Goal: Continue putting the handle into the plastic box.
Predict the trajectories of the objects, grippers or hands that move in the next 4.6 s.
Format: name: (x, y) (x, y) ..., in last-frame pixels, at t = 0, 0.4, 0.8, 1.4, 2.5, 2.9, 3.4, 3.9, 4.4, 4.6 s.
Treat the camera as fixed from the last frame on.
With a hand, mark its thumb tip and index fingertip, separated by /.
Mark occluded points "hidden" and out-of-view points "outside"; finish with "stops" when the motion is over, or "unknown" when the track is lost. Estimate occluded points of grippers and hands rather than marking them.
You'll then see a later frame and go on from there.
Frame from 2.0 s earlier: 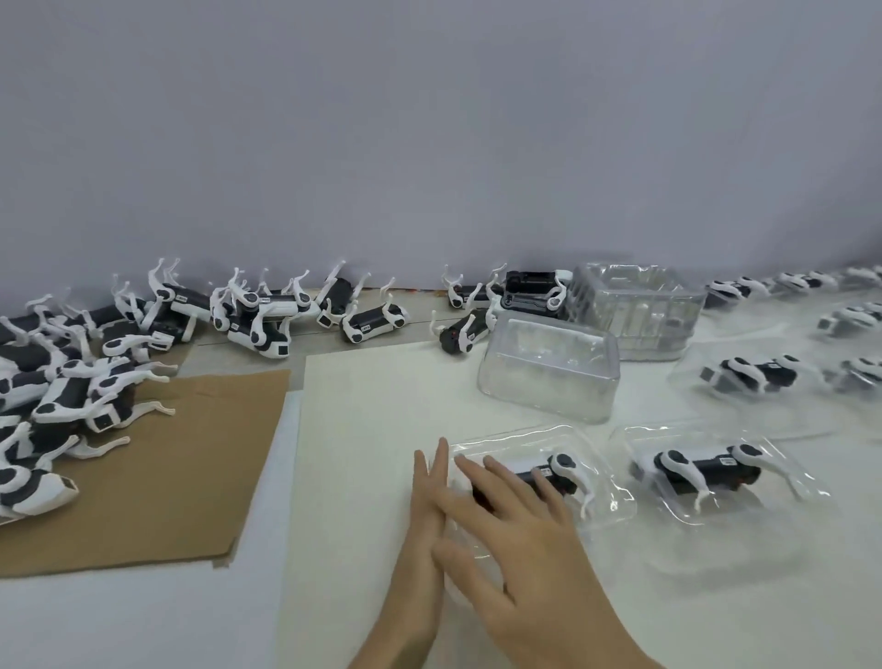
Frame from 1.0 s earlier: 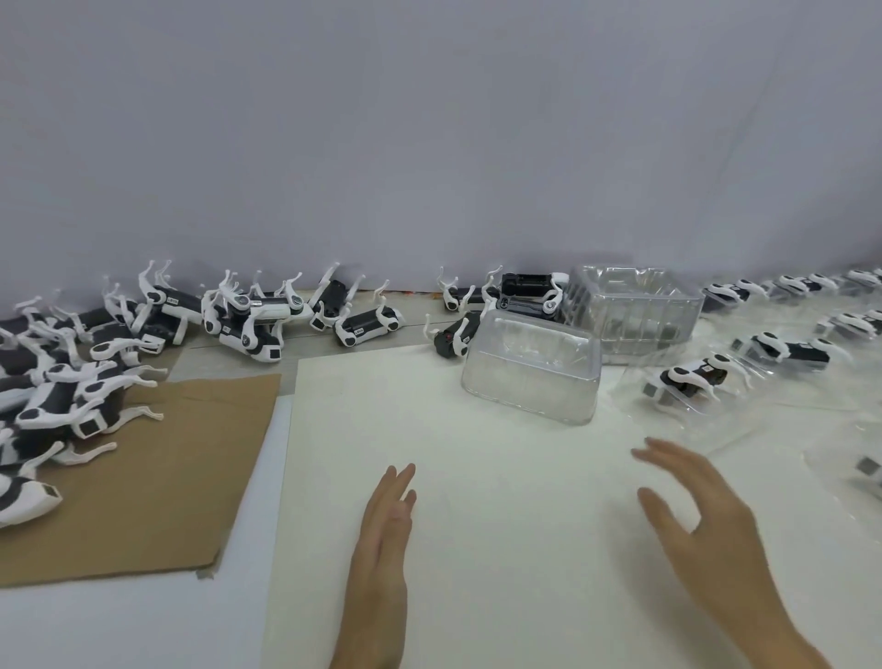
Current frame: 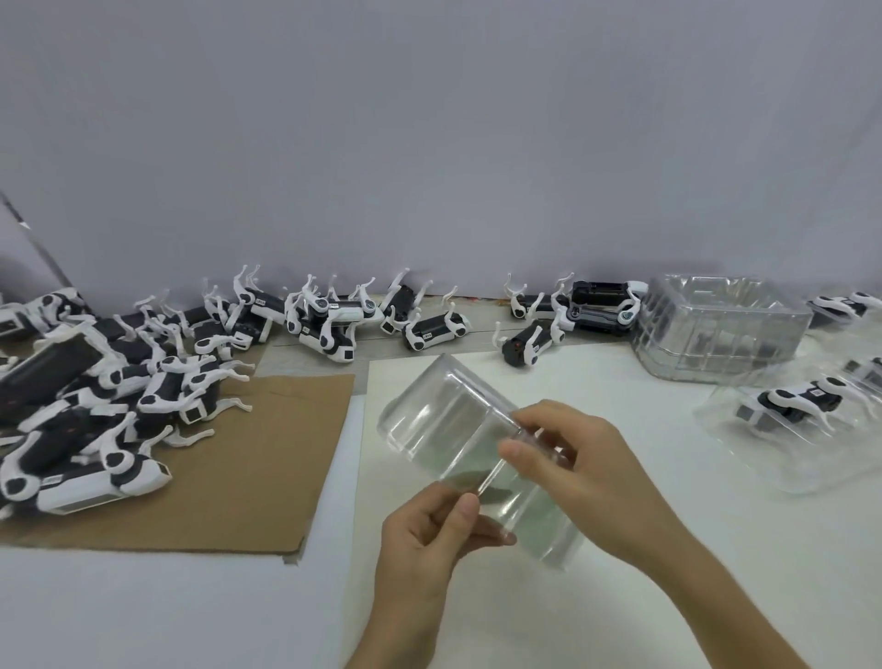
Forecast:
clear plastic tray: hidden hidden hidden hidden hidden hidden (608, 342) (524, 398) (467, 447) (468, 442)
stack of clear plastic trays: (480, 458) (479, 475) (483, 479) (391, 473) (470, 450) (462, 447) (509, 420) (544, 421) stops
left hand: (481, 499)/(495, 476) (482, 496)/(500, 517) (471, 504)/(499, 524) (387, 494)/(397, 484) (461, 489)/(473, 473) (457, 482)/(460, 482) (503, 448)/(508, 502) (509, 480)/(515, 457) (468, 498)/(490, 474) (466, 496)/(483, 494)
right hand: (500, 444)/(497, 439) (511, 435)/(489, 440) (518, 441)/(494, 449) (631, 323)/(630, 320) (471, 477)/(484, 459) (550, 408)/(552, 395) (649, 392)/(651, 374) (561, 459)/(561, 431) (495, 504)/(509, 475) (498, 498)/(492, 483)

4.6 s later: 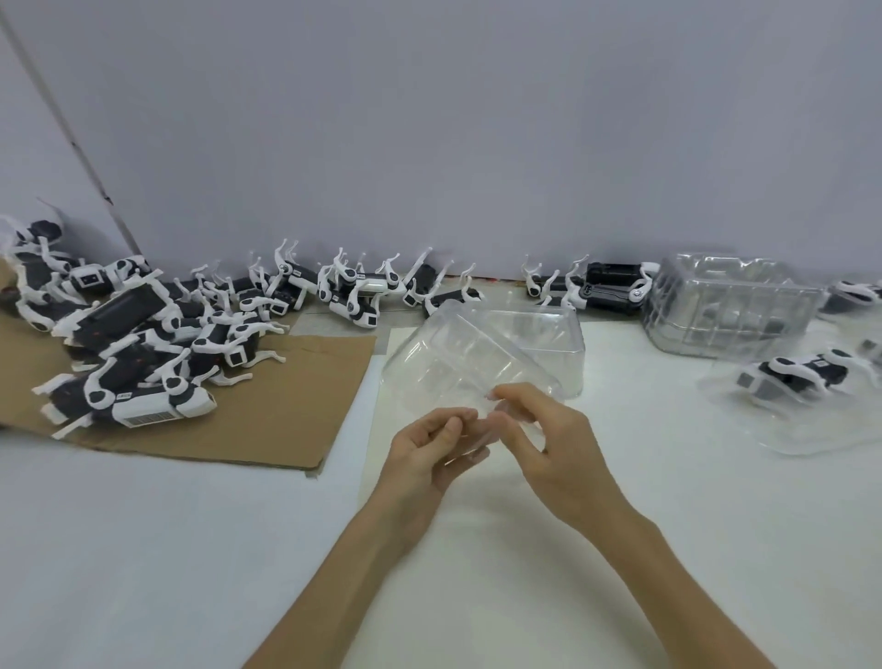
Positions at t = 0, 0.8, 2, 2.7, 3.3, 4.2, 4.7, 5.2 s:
black and white robot dog toy: (533, 306) (533, 306) (533, 306) (533, 306) (533, 306) (471, 298) (429, 287) (575, 338)
clear plastic tray: hidden hidden hidden (578, 328) (576, 443) stops
clear plastic tray: (466, 370) (463, 399) (455, 374) (402, 401) (381, 448) stops
stack of clear plastic trays: (524, 350) (600, 339) (615, 339) stops
left hand: (463, 418)/(478, 416) (431, 406)/(446, 404) (464, 413)/(485, 403) (394, 396)/(390, 412) (374, 509)/(390, 509) (326, 418)/(320, 399) (420, 322)/(413, 265) (490, 374)/(488, 355)
right hand: (489, 414)/(484, 402) (617, 362)/(615, 344) (472, 427)/(478, 408) (580, 380)/(571, 352) (597, 412)/(587, 430) (489, 248)/(486, 244) (481, 221)/(477, 200) (585, 356)/(564, 308)

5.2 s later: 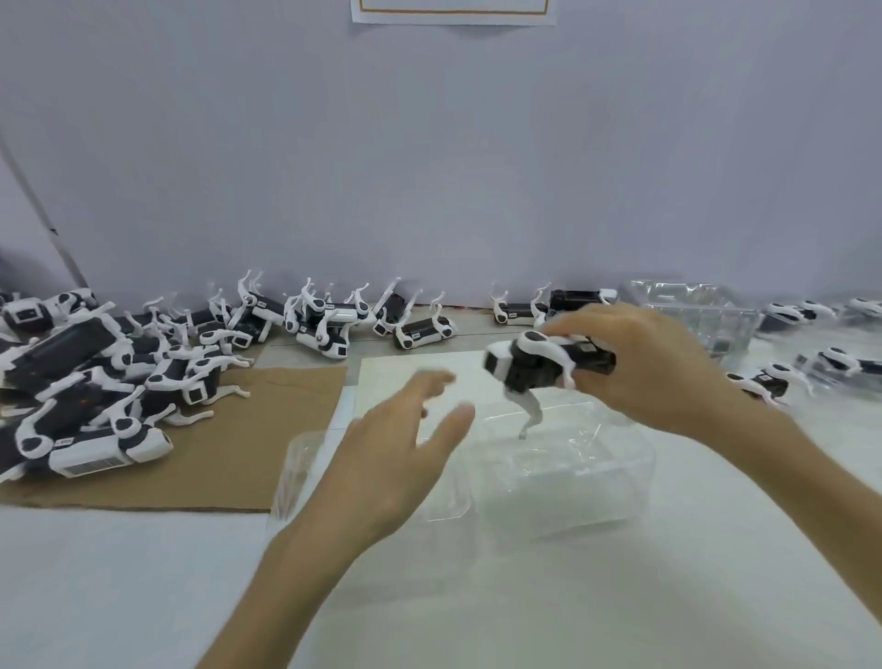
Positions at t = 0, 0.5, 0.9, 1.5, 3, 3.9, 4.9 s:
black and white robot dog toy: (549, 360) (546, 434) (548, 430) (546, 437) (618, 436) (720, 382) (718, 388)
clear plastic tray: (565, 469) (565, 469) (565, 469) (554, 476) (618, 466) (728, 409) (723, 417)
stack of clear plastic trays: (586, 360) (586, 360) (586, 360) (586, 360) (586, 360) (586, 360) (556, 362)
left hand: (473, 398)/(468, 380) (441, 463)/(439, 436) (541, 599)/(558, 508) (505, 537)/(543, 488) (484, 522)/(512, 520) (487, 536)/(516, 539) (484, 527)/(515, 530)
right hand: (560, 377)/(537, 331) (551, 443)/(538, 418) (556, 428)/(552, 415) (588, 453)/(551, 396) (631, 476)/(595, 410) (669, 436)/(660, 401) (553, 374)/(553, 353)

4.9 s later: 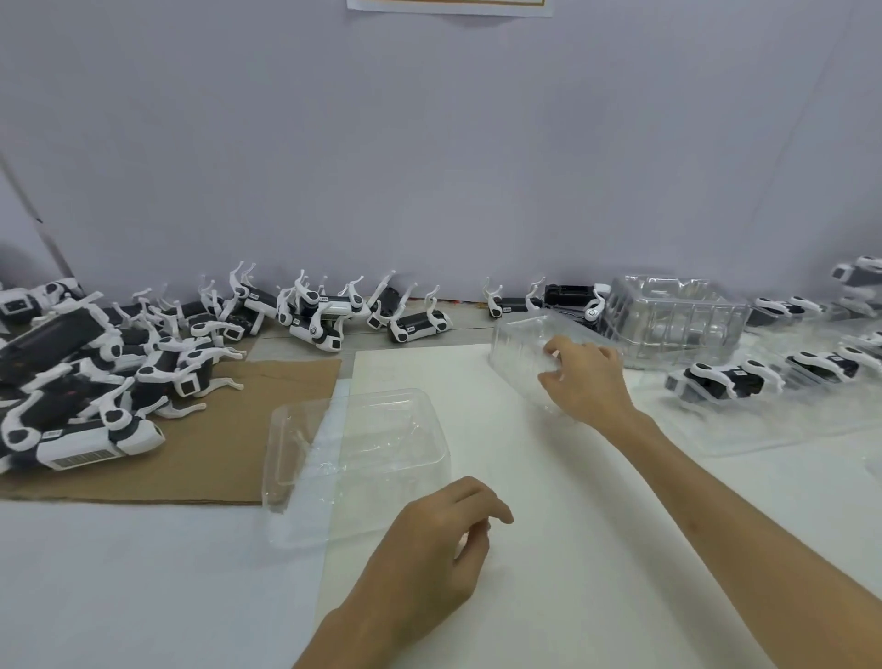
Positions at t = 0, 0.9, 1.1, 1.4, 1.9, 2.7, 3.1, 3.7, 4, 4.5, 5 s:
black and white robot dog toy: (419, 324) (419, 324) (409, 325) (420, 332) (380, 396) (458, 462) (459, 485) (463, 469) (467, 423) (453, 419) (455, 433)
clear plastic tray: (356, 462) (405, 477) (413, 471) (436, 493) (455, 536) (464, 519) (465, 516) (464, 479) (464, 432) (451, 429) (453, 441)
left hand: (481, 518)/(512, 521) (322, 444)/(325, 403) (333, 444)/(335, 402) (350, 440)/(358, 410) (378, 421)/(377, 387) (393, 449)/(406, 417) (418, 456)/(424, 460) (398, 430)/(408, 443) (437, 475)/(380, 384) (426, 466)/(373, 390) (426, 466)/(380, 412)
right hand: (548, 367)/(548, 347) (422, 334)/(429, 312) (428, 328)/(426, 322) (434, 317)/(437, 310) (387, 361)/(377, 348) (470, 465)/(439, 439) (459, 484)/(426, 463) (534, 418)/(511, 451) (510, 449)/(530, 357) (482, 451)/(526, 363) (503, 426)/(526, 389)

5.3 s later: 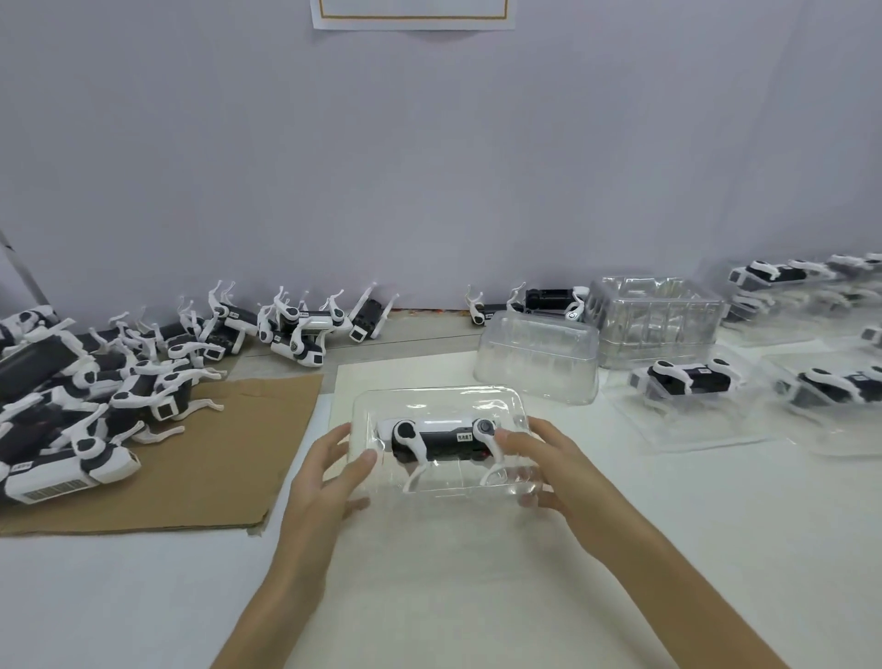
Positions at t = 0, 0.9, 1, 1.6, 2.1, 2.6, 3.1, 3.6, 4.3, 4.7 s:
black and white robot dog toy: (442, 440) (513, 447) (544, 434) (744, 370) (741, 373) hidden hidden hidden hidden hidden
clear plastic tray: (441, 444) (514, 456) (548, 447) (748, 398) (741, 402) hidden hidden hidden hidden hidden
stack of clear plastic trays: (537, 356) (537, 356) (537, 356) (537, 356) (526, 349) (449, 384) (402, 413) (398, 428) (391, 422) (365, 415)
left hand: (369, 454)/(359, 418) (355, 448)/(379, 432) (352, 447)/(376, 435) (366, 456)/(385, 441) (368, 468)/(388, 451) (408, 470)/(419, 462) (383, 447)/(410, 423) (386, 446)/(406, 435) (393, 460)/(411, 446) (361, 454)/(369, 444)
right hand: (492, 434)/(493, 421) (430, 485)/(404, 457) (476, 469)/(446, 449) (706, 420)/(685, 389) (530, 368)/(531, 332) (462, 376)/(462, 359) (433, 425)/(429, 411) (436, 428)/(420, 420) (422, 444)/(426, 422) (530, 359)/(522, 340)

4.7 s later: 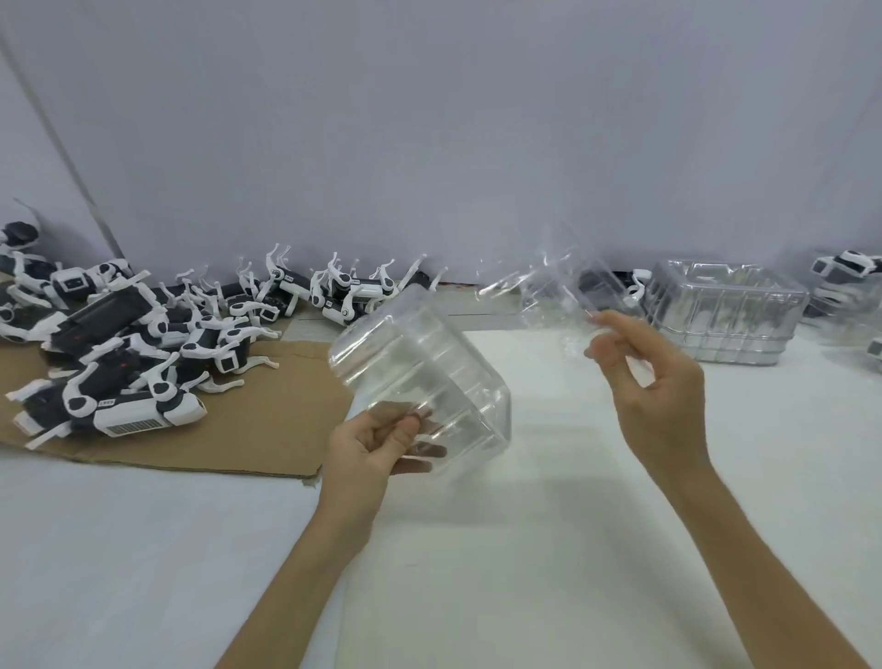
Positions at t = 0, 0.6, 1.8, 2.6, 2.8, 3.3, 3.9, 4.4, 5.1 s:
stack of clear plastic trays: (420, 382) (440, 390) (372, 333) (507, 441) (507, 441) (467, 391) (467, 399) (441, 391) (418, 399)
clear plastic tray: (558, 290) (613, 351) stops
clear plastic tray: hidden hidden hidden (279, 370) (291, 394) (306, 396) stops
clear plastic tray: hidden hidden (437, 359) (468, 344) (467, 345) (476, 341) stops
left hand: (416, 419)/(424, 410) (464, 438)/(464, 445) (423, 417)/(415, 419) (298, 385)/(317, 380) (320, 406)/(328, 428) (469, 445)/(468, 450) (473, 431)/(473, 426) (450, 397)/(474, 404) (395, 389)/(410, 396)
right hand: (598, 337)/(591, 317) (460, 422)/(469, 403) (433, 434)/(447, 359) (476, 363)/(469, 356) (471, 338)/(470, 338) (482, 395)/(488, 390) (484, 403)/(484, 390) (449, 442)/(455, 395) (647, 325)/(636, 293)

